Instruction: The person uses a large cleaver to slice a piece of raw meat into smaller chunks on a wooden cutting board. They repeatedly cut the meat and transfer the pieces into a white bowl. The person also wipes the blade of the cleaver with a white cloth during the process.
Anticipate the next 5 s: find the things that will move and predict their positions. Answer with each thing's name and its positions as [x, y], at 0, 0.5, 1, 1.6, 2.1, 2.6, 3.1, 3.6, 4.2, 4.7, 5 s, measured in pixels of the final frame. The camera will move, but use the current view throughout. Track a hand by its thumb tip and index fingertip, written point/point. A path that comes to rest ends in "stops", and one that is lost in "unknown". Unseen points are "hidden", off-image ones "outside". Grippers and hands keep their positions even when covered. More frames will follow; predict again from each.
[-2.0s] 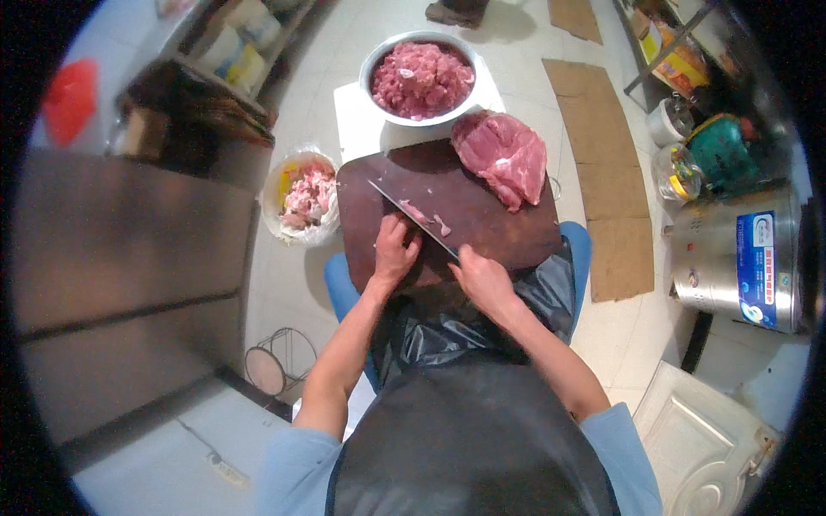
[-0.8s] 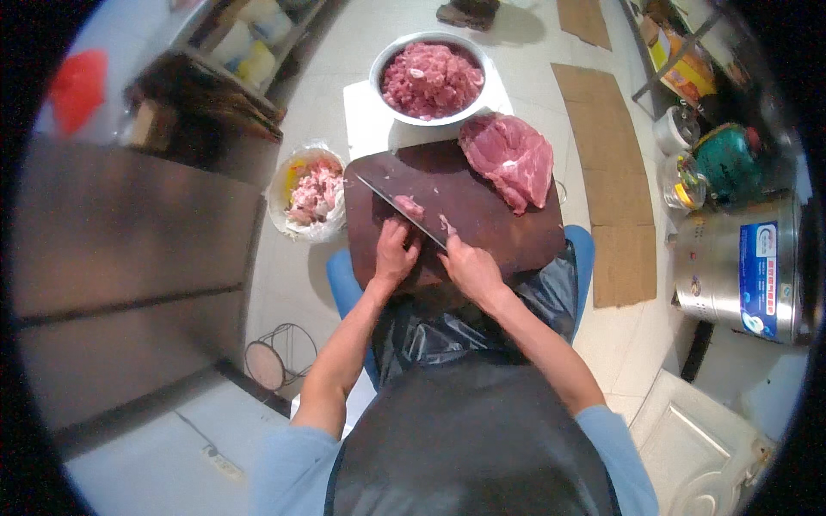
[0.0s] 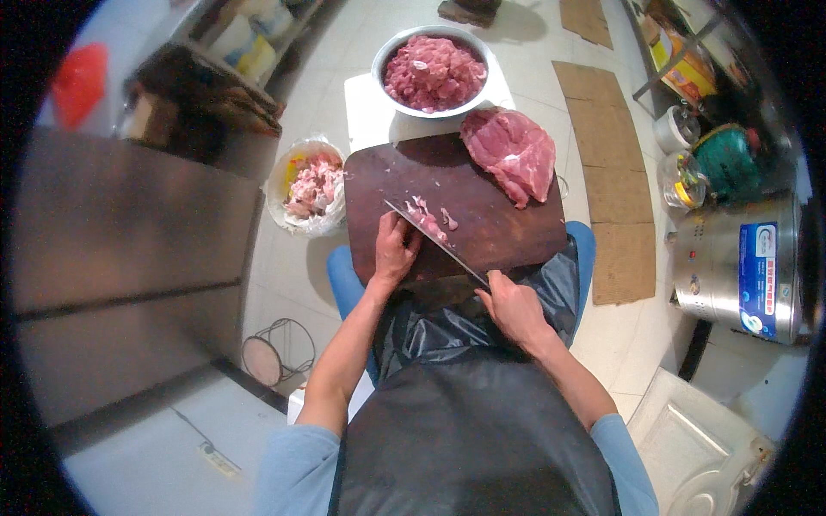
steel cleaver: [440, 246] [414, 211] [442, 241] [424, 220] [440, 244] [408, 218] [434, 238] [396, 208] [436, 255] [423, 229] [434, 243]
left hand: [416, 234]/[414, 216] [419, 233]/[417, 218] [417, 235]/[414, 223] [418, 235]/[411, 222] [413, 237]/[410, 225] [411, 240]/[408, 229] [411, 237]/[407, 225] [412, 239]/[410, 228] [410, 243]/[407, 230] stops
right hand: [479, 292]/[495, 285] [450, 249]/[466, 242] [477, 288]/[495, 281] [460, 264]/[476, 257] [477, 294]/[494, 287] [447, 259]/[463, 252] [474, 290]/[489, 283] [436, 255]/[451, 247] [474, 299]/[490, 293] [459, 273]/[475, 266] [469, 292]/[485, 285]

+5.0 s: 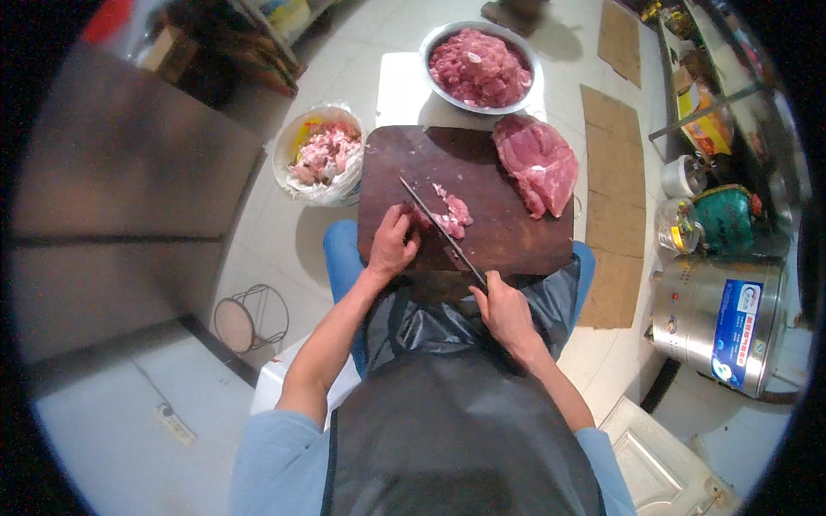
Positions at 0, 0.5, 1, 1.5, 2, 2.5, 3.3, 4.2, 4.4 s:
steel cleaver: [447, 235] [427, 217] [439, 251] [445, 246] [435, 255] [454, 257] [517, 234] [500, 234] [496, 231]
handful of small raw meat pieces: [452, 217] [450, 217] [446, 221] [447, 218] [447, 218] [447, 218] hidden [389, 198] [376, 177]
left hand: [415, 231]/[414, 216] [415, 233]/[414, 220] [412, 236]/[411, 225] [406, 231]/[397, 218] [402, 237]/[401, 228] [391, 222]/[388, 219] [426, 215]/[426, 203] [392, 185]/[392, 184] [373, 160]/[379, 158]
right hand: [473, 290]/[490, 286] [455, 265]/[471, 262] [467, 297]/[483, 291] [476, 295]/[492, 290] [466, 301]/[483, 297] [489, 306]/[504, 301] [524, 293]/[532, 296] [513, 290]/[528, 289] [511, 290]/[527, 289]

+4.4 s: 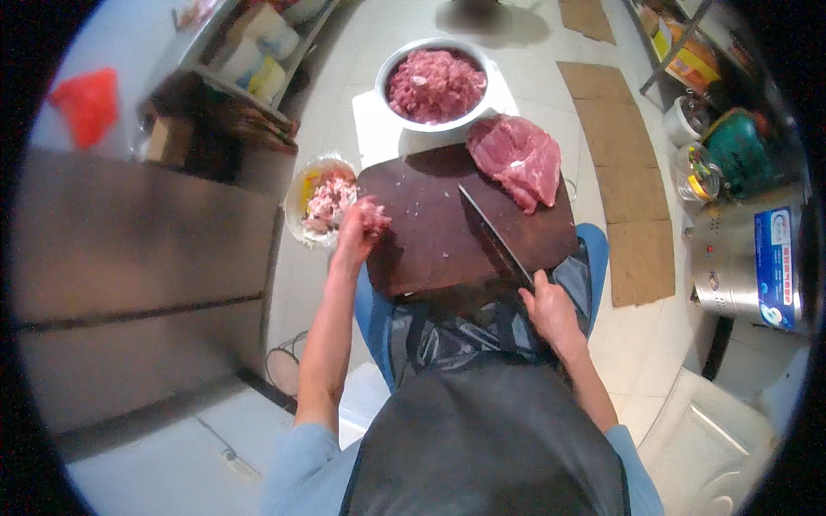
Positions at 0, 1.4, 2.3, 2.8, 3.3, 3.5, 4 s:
steel cleaver: [494, 237] [489, 252] [483, 261] [471, 265] [444, 260] [467, 282] [457, 266]
left hand: [366, 200]/[372, 197] [385, 218]/[385, 211] [483, 285]/[484, 266] [466, 286]/[470, 270] [437, 283]/[442, 270] [454, 299]/[459, 285] [449, 290]/[453, 268]
right hand: [521, 291]/[538, 286] [541, 312]/[535, 279] [537, 329]/[504, 298] [526, 334]/[490, 302] [499, 326]/[466, 293] [517, 342]/[481, 311] [505, 326]/[475, 295]

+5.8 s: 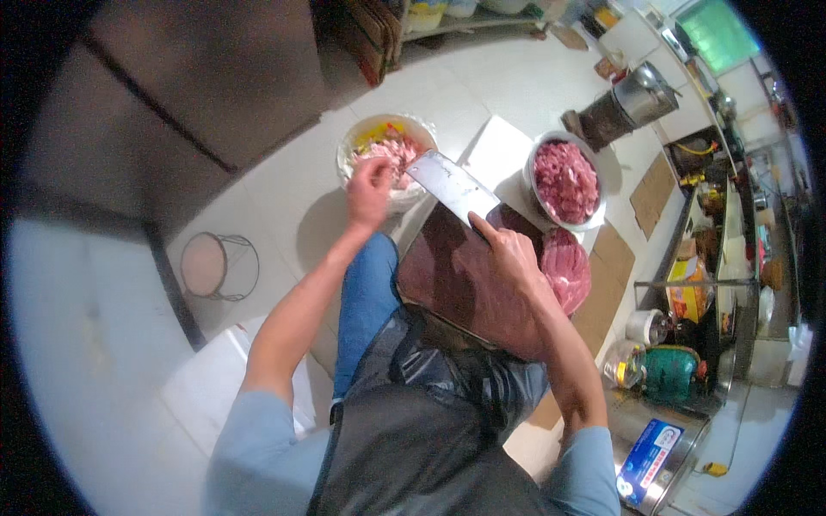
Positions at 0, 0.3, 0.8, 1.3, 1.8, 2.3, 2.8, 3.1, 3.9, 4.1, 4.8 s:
steel cleaver: [456, 190] [436, 155] [441, 156] [440, 173] [482, 285] [495, 327] [598, 363] [582, 384] [587, 367] [581, 347] [576, 348]
large slab of raw meat: [565, 268] [565, 268] [565, 268] [565, 268] [565, 268] [565, 268] [565, 268] [557, 265] [566, 292] [513, 271] [512, 274]
left hand: [393, 174]/[393, 165] [378, 152]/[386, 161] [384, 138]/[386, 141] [399, 120]/[401, 120] [390, 104]/[387, 100] [389, 98]/[392, 98] [522, 239]/[512, 231] [539, 235]/[528, 223] [529, 246]/[528, 221] [467, 247]/[463, 233] [464, 234]/[467, 233]
right hand: [494, 247]/[475, 216] [496, 215]/[465, 183] [499, 220]/[466, 183] [503, 240]/[467, 205] [507, 366]/[505, 331] [490, 395]/[506, 363] [556, 405]/[560, 398] [541, 420]/[547, 416] [547, 406]/[552, 400] [539, 398]/[549, 390] [533, 395]/[542, 385]

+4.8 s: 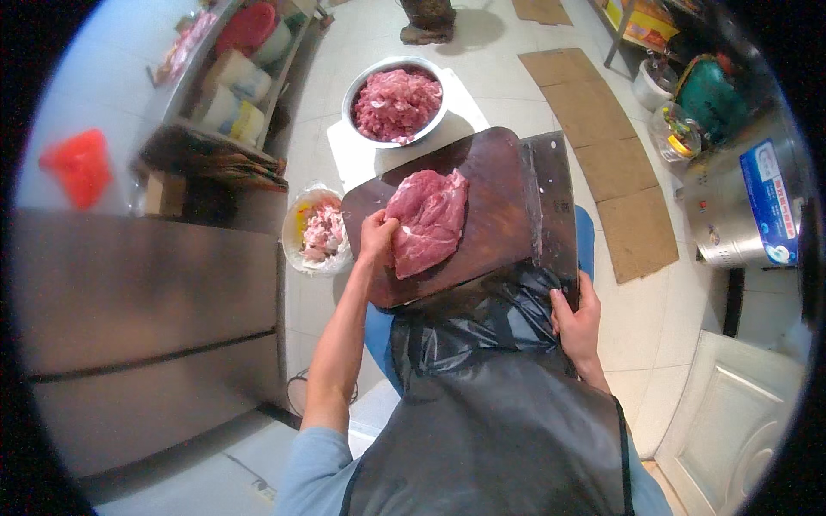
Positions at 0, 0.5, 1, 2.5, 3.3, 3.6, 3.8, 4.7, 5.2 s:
steel cleaver: [552, 206] [543, 207] [555, 209] [548, 213] [530, 212] [527, 209] [522, 206] [528, 208] [529, 206]
large slab of raw meat: [426, 219] [425, 221] [424, 223] [438, 210] [438, 212] [443, 209] [438, 210] [440, 213] [433, 204]
left hand: [394, 222]/[398, 218] [409, 232]/[408, 219] [401, 233]/[403, 224] [407, 252]/[411, 238] [427, 230]/[421, 224] [422, 224]/[416, 218] [421, 223]/[416, 219] [414, 226]/[413, 205] [414, 225]/[415, 210]
right hand: [552, 290]/[558, 271] [547, 290]/[554, 271] [556, 288]/[562, 271] [553, 290]/[557, 273] [537, 273]/[543, 254] [543, 268]/[549, 248] stops

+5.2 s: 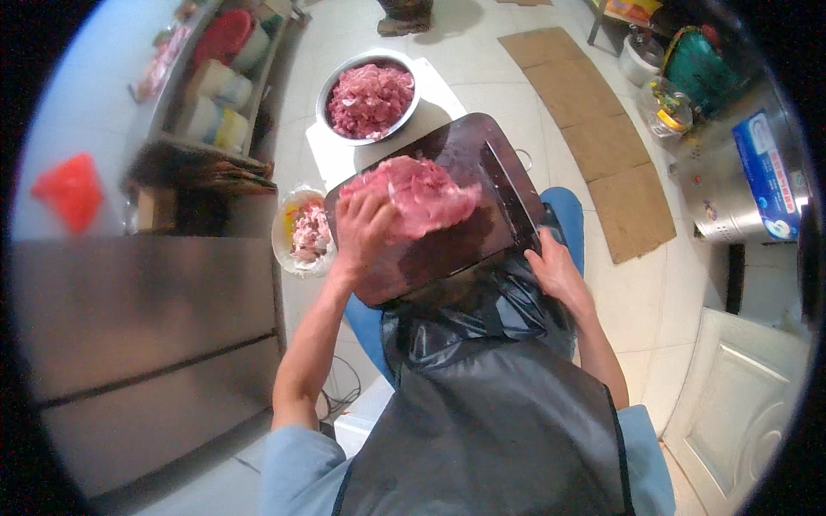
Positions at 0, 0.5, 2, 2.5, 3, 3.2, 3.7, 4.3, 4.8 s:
steel cleaver: [512, 192] [506, 196] [502, 197] [502, 196] [503, 196] [521, 186] [502, 209] [484, 218] [448, 248]
large slab of raw meat: [410, 197] [414, 221] [409, 222] [406, 223] [408, 227] [388, 202] [425, 203] [436, 198] [436, 194]
left hand: [394, 220]/[393, 205] [387, 257]/[391, 237] [438, 209]/[438, 200] [404, 201]/[405, 182] [397, 222]/[390, 200] [369, 221]/[367, 206] [383, 245]/[384, 240] [400, 205]/[392, 203] [401, 219]/[397, 206]
right hand: [527, 250]/[538, 238] [531, 253]/[540, 238] [526, 255]/[536, 239] [526, 255]/[535, 238] [525, 253]/[533, 239] [534, 247]/[541, 231] [531, 274]/[532, 256] [519, 284]/[522, 274] [503, 309]/[501, 288]

